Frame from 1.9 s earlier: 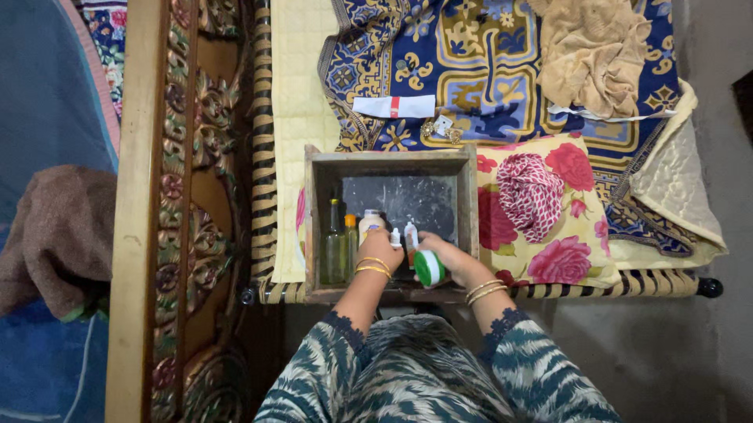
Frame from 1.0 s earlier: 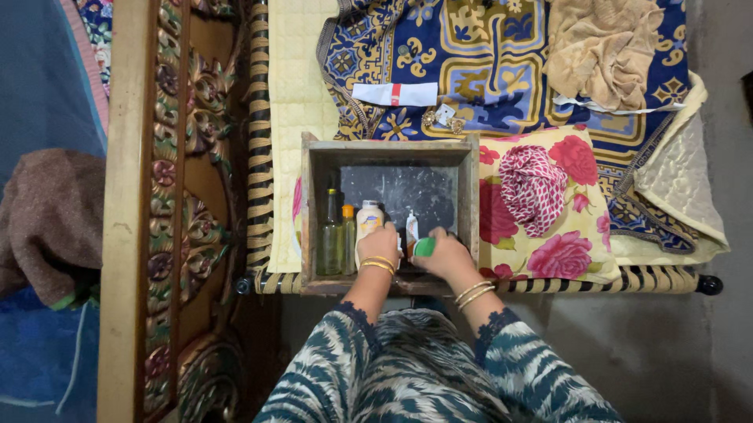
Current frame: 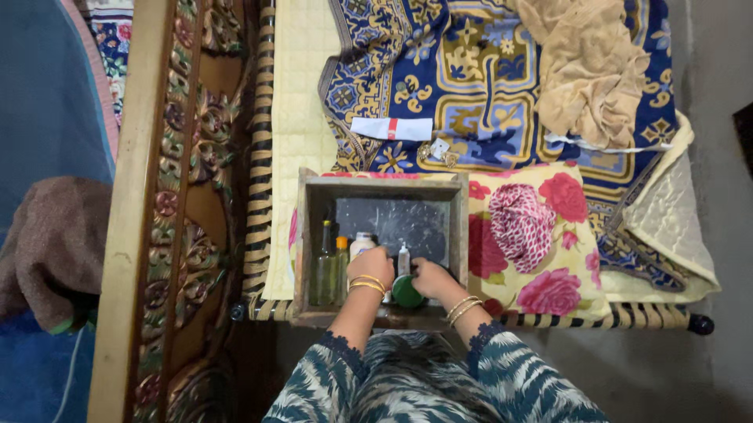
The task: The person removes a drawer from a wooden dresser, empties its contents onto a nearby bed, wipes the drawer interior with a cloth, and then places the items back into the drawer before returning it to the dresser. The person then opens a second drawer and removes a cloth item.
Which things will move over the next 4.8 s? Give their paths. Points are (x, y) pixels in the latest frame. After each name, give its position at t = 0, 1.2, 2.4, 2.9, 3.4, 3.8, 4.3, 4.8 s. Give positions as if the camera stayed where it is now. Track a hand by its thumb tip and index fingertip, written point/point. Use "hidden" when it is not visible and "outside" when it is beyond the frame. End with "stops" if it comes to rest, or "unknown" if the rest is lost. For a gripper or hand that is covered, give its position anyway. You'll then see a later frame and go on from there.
pair of earrings on a white card: (438, 153) (429, 143) (332, 191) (315, 189) (317, 193) hidden hidden hidden
left hand: (390, 261)/(384, 260) (417, 150)/(408, 154) (294, 201)/(296, 187) (293, 212)/(294, 197) (300, 202)/(299, 188) (334, 148)/(330, 136) (398, 103)/(393, 82) (395, 88)/(397, 71)
right hand: (415, 280)/(414, 262) (434, 154)/(433, 142) (351, 199)/(339, 187) (334, 205)/(319, 190) (333, 211)/(319, 189) (348, 171)/(338, 164) (445, 70)/(449, 54) (455, 57)/(461, 34)

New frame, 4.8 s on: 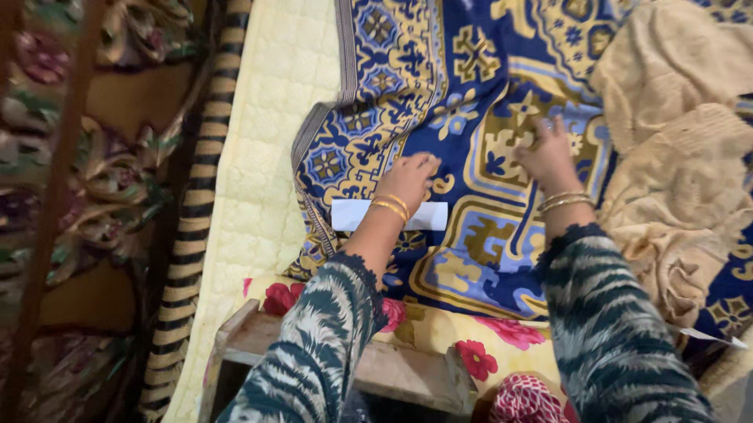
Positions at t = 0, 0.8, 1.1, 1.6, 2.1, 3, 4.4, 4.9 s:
folded white paper with red band: (389, 215) (389, 215) (389, 215) (395, 220) (426, 234) outside outside outside
small black hair clip: hidden hidden hidden (390, 165) (359, 245) hidden (353, 386) (322, 345)
left hand: (427, 186)/(437, 163) (408, 184)/(411, 181) (405, 180)/(407, 176) (399, 170)/(401, 159) (364, 240)/(376, 236) (394, 421)/(391, 414) (355, 396)/(359, 381) (307, 348)/(318, 335)
right hand: (520, 152)/(538, 120) (427, 214)/(438, 189) (415, 230)/(424, 201) (421, 235)/(427, 222) (447, 270)/(445, 259) outside outside (346, 388)/(352, 361)

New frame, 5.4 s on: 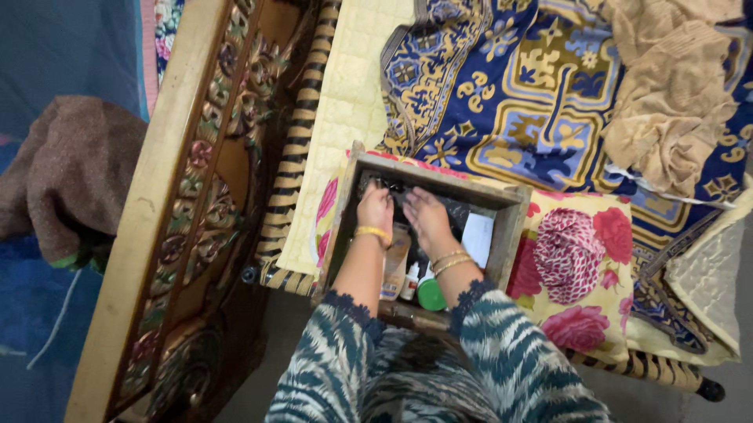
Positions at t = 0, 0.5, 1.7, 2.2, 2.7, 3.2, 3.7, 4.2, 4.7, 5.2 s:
dark-bottomed wooden drawer: (424, 241) (424, 241) (424, 241) (424, 241) (424, 241) (424, 241) (424, 241) (424, 241) (416, 254) (375, 246)
left hand: (384, 191)/(378, 179) (374, 192)/(377, 178) (329, 242)/(341, 218) (323, 258)/(328, 239) (335, 260)/(317, 234) (328, 269)/(313, 243) (331, 256)/(318, 231) (337, 257)/(313, 230) (335, 260)/(324, 237) (282, 262)/(271, 252)
right hand: (413, 199)/(413, 189) (406, 221)/(408, 201) (380, 239)/(375, 222) (363, 238)/(364, 216) (445, 238)/(446, 225) (412, 222)/(410, 209) (397, 209)/(402, 199) (475, 248)/(500, 247) (483, 288)/(497, 276) (448, 274)/(466, 251)

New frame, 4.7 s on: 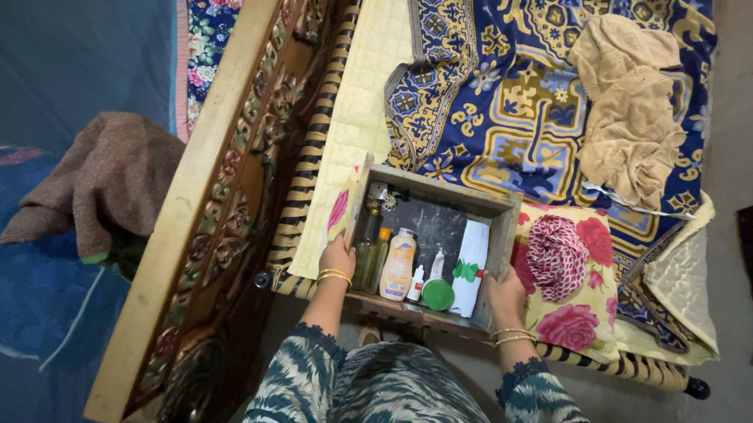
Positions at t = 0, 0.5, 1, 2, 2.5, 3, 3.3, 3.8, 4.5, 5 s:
dark-bottomed wooden drawer: (424, 249) (388, 239) (358, 252) (119, 278) (62, 299) (61, 300) (25, 311) (70, 347) hidden hidden
left hand: (353, 249)/(343, 229) (307, 248)/(296, 239) (283, 272)/(273, 258) (102, 378)/(91, 380) (77, 386)/(72, 388) (84, 381)/(81, 388) (95, 328)/(16, 326) (361, 241)/(350, 203) (615, 320)/(640, 288) (646, 335)/(662, 301)
right hand: (487, 272)/(499, 263) (456, 256)/(471, 237) (430, 261)/(444, 235) (203, 181)/(191, 151) (132, 184)/(110, 155) (124, 187)/(111, 148) (152, 172)/(145, 143) (419, 185)/(417, 164) (696, 353)/(704, 333) (726, 364)/(725, 345)

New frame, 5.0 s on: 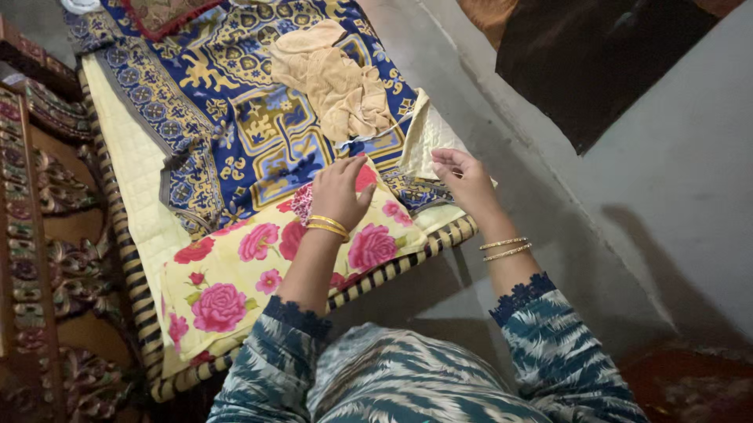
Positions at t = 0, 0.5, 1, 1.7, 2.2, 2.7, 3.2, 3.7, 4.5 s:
left hand: (372, 188)/(362, 157) (396, 164)/(387, 134) (411, 132)/(398, 105) (362, 372)/(329, 388) outside outside outside outside outside
right hand: (436, 168)/(434, 156) (439, 157)/(434, 144) (443, 120)/(436, 107) (338, 291)/(318, 290) outside outside outside outside outside

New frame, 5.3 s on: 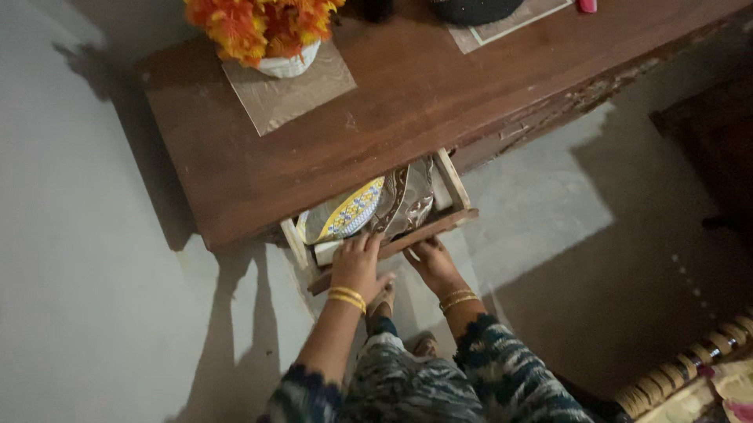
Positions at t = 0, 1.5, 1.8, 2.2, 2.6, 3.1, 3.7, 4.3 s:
pale wooden drawer: (376, 217) (645, 287) (751, 302) outside outside outside outside outside
white and yellow embroidered cap: (345, 213) (345, 213) (345, 213) (345, 213) (345, 213) (345, 213) outside outside
left hand: (388, 274)/(379, 234) (568, 342)/(586, 335) (640, 313)/(677, 312) (730, 264)/(724, 266) outside/(752, 271) outside outside outside
right hand: (420, 242)/(416, 228) (606, 345)/(594, 337) (677, 345)/(668, 337) (724, 340)/(715, 333) (729, 341)/(720, 337) outside/(746, 319) outside outside

